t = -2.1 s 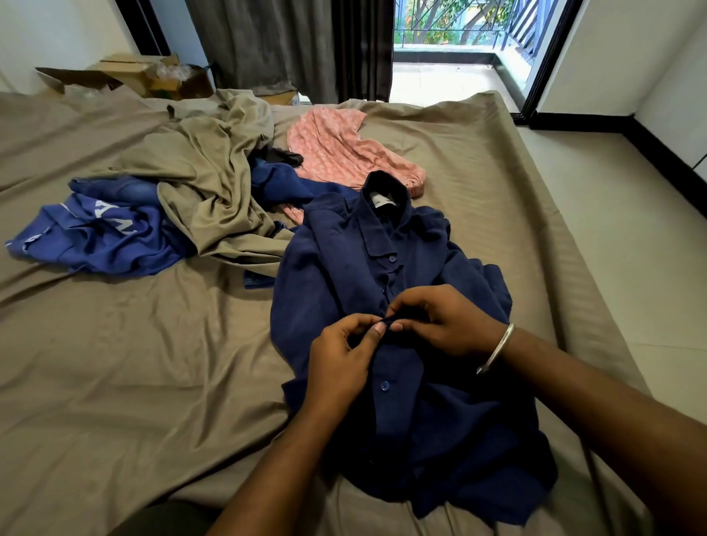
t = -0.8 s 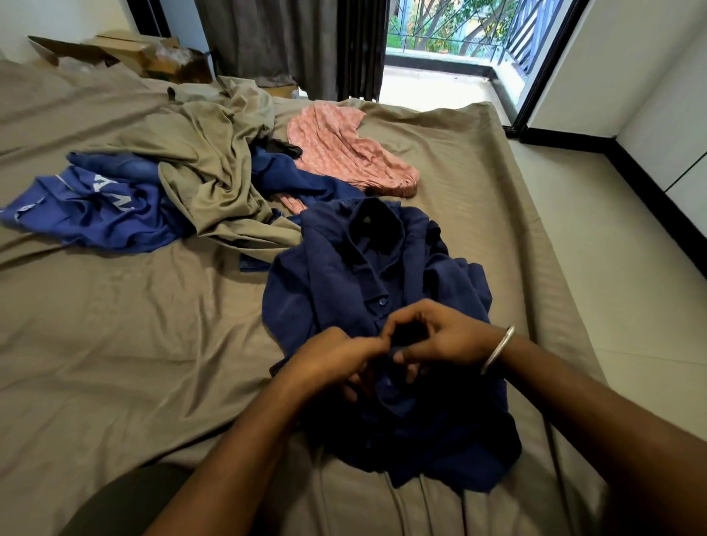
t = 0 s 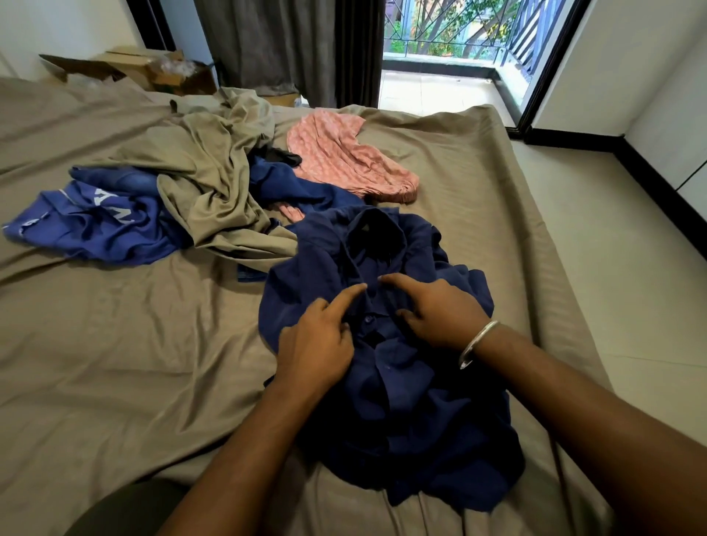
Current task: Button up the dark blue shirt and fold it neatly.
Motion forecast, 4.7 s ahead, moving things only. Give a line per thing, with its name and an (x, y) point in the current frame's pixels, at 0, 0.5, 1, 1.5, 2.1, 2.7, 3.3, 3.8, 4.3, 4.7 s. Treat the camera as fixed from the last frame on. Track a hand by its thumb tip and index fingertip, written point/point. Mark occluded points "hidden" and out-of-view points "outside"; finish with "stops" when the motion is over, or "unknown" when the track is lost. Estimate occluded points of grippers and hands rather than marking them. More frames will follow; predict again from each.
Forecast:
dark blue button-up shirt: (387, 354) (395, 353) (388, 352) (383, 347) (384, 338) (383, 334) (385, 331) stops
left hand: (347, 320)/(361, 281) (361, 239)/(348, 244) (358, 274)/(362, 260) (369, 285)/(370, 284) (380, 289)/(369, 282) (375, 290)/(372, 282) (374, 278)/(377, 272) (371, 276)/(373, 267) stops
right hand: (397, 306)/(378, 274) (419, 249)/(421, 247) (388, 285)/(392, 241) (381, 291)/(365, 262) (392, 291)/(397, 290) (393, 289)/(391, 287) (398, 276)/(392, 274) (402, 279)/(391, 274) (399, 274)/(386, 261) (402, 275)/(394, 271)

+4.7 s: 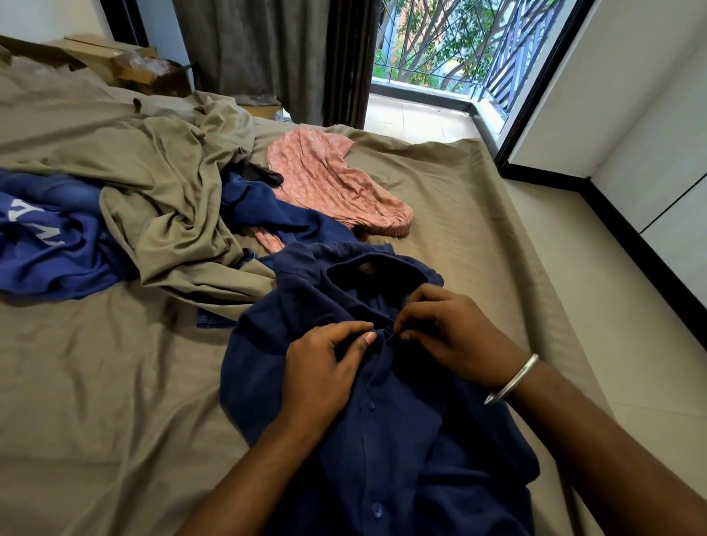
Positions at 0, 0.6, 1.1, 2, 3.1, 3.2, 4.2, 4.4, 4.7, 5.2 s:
left hand: (371, 332)/(373, 320) (376, 340)/(378, 334) (376, 349)/(380, 344) (391, 362)/(388, 350) (381, 348)/(386, 354) (381, 348)/(387, 354) (359, 324)/(381, 320) (370, 327)/(383, 282) (361, 303)/(362, 295) (364, 278)/(364, 294)
right hand: (403, 334)/(394, 328) (385, 341)/(380, 337) (382, 346)/(375, 339) (389, 347)/(381, 337) (387, 351)/(382, 339) (387, 351)/(383, 340) (412, 341)/(401, 338) (408, 329)/(394, 327) (425, 293)/(418, 290) (401, 303)/(394, 299)

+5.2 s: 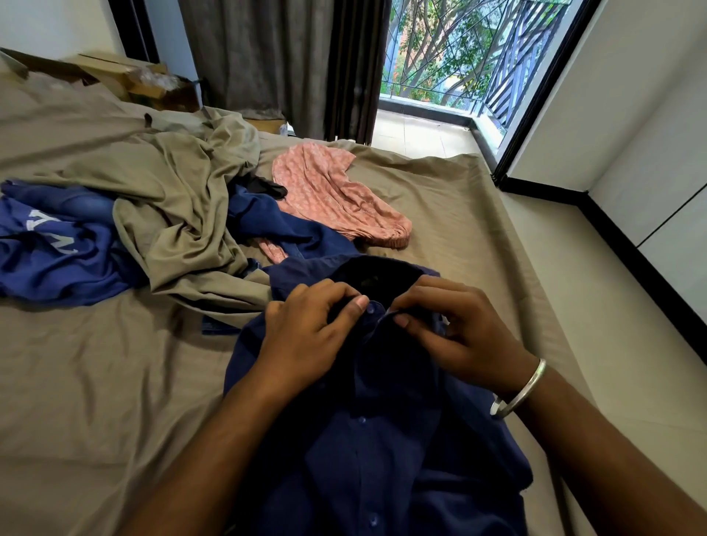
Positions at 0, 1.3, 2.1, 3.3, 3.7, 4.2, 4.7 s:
dark blue button-up shirt: (376, 409) (381, 387) (394, 365) (396, 402) (430, 352) hidden hidden
left hand: (362, 288)/(362, 303) (375, 321)/(379, 327) (398, 312)/(397, 330) (392, 317)/(392, 330) (429, 290)/(437, 295) unknown
right hand: (397, 312)/(391, 308) (379, 324)/(374, 317) (406, 330)/(403, 324) (398, 311)/(393, 321) (429, 288)/(432, 293) outside unknown

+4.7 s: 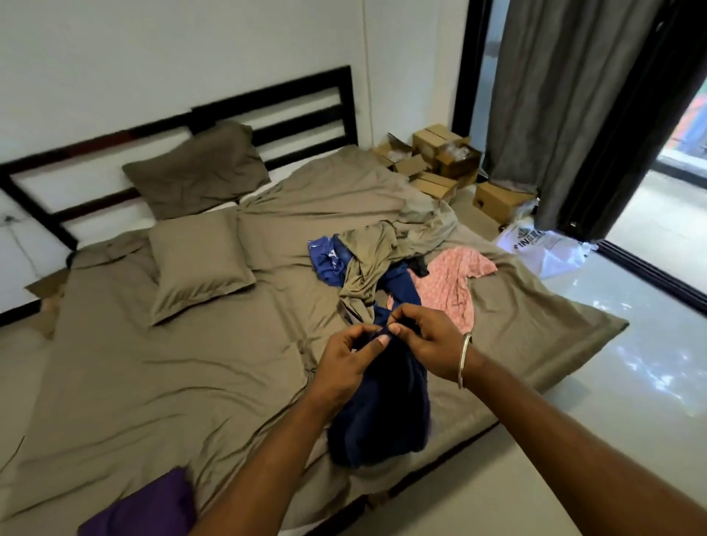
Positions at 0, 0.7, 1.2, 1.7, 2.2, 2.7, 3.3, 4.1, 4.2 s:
dark blue button-up shirt: (381, 398) (394, 314) (334, 256) (252, 246) (257, 213) (346, 205) (370, 212) (368, 302) (350, 313)
left hand: (384, 339)/(390, 337) (333, 291)/(322, 254) (284, 233)/(293, 215) (192, 171)/(179, 153) (114, 100)/(138, 95) (156, 150)/(164, 134) (199, 185)/(195, 163) (252, 318)/(262, 313) (236, 308)/(239, 304)
right hand: (389, 326)/(387, 328) (386, 237)/(388, 225) (293, 126)/(277, 91) (306, 107)/(288, 92) (310, 59)/(293, 51) (348, 65)/(342, 71) (378, 71)/(379, 80) (403, 216)/(369, 231) (371, 232)/(353, 241)

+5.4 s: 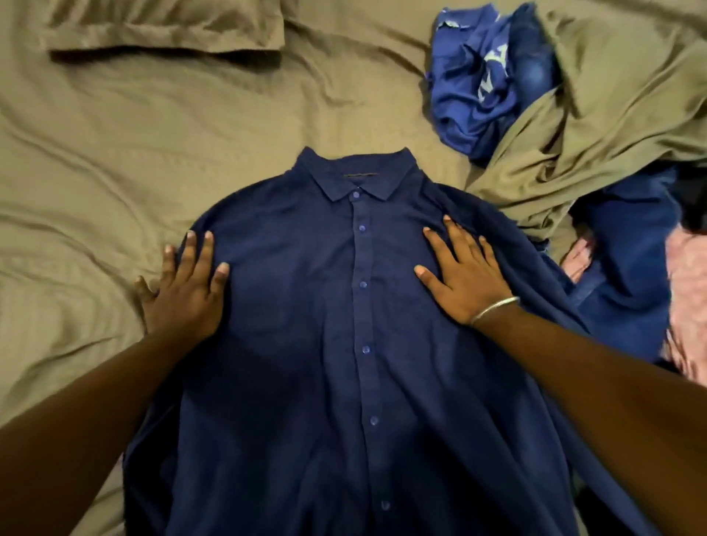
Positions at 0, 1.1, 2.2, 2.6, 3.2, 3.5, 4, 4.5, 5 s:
dark blue button-up shirt: (359, 359) (395, 325) (395, 325) (395, 325) (395, 325) (395, 325) (395, 325) (415, 373) (493, 432)
pink patterned garment: (687, 298) (687, 298) (687, 298) (687, 298) outside outside outside stops
khaki trousers: (602, 116) (629, 97) outside outside stops
blue jeans: (624, 260) (624, 260) (566, 86) (552, 109) stops
small black cloth: (693, 197) hidden (704, 181) outside hidden hidden hidden hidden hidden
left hand: (224, 268)/(209, 236) (519, 315)/(482, 243) (567, 355)/(487, 258) (569, 354)/(488, 258) (569, 354)/(491, 258) (561, 353)/(486, 259) (552, 349)/(485, 258) (608, 389)/(579, 358) outside
right hand: (420, 267)/(430, 227) outside (661, 42)/(695, 10) (633, 282)/(689, 263) (626, 85)/outside (644, 156)/(671, 121) (631, 229)/(690, 175) (672, 370)/(684, 374) outside

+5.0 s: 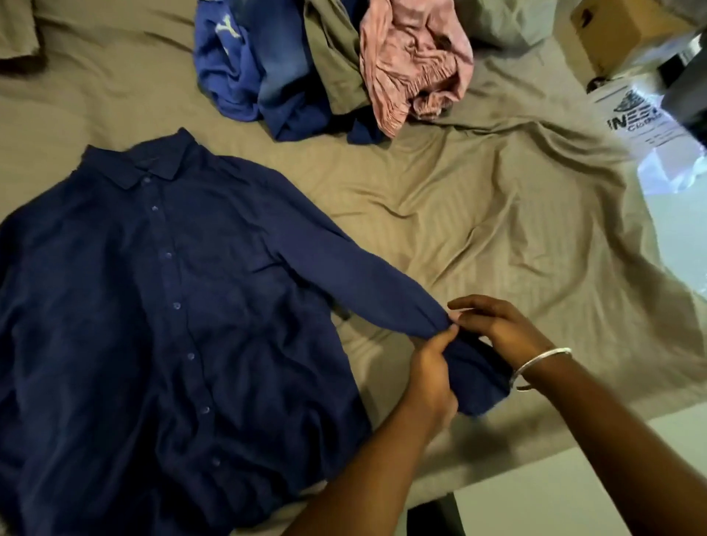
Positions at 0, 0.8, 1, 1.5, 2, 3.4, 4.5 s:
dark blue button-up shirt: (182, 332) (252, 312) (254, 308) (261, 302) (267, 305) (202, 313) (165, 382)
left hand: (455, 327)/(473, 328) (517, 277)/(502, 273) (530, 301)/(525, 296) (515, 318)/(515, 304) (487, 328)/(520, 326) outside outside
right hand: (446, 317)/(443, 309) (556, 272)/(548, 283) (548, 260)/(543, 265) (544, 319)/(547, 317) (536, 293)/(543, 302) (365, 428)/(373, 440) (364, 501)/(403, 479)

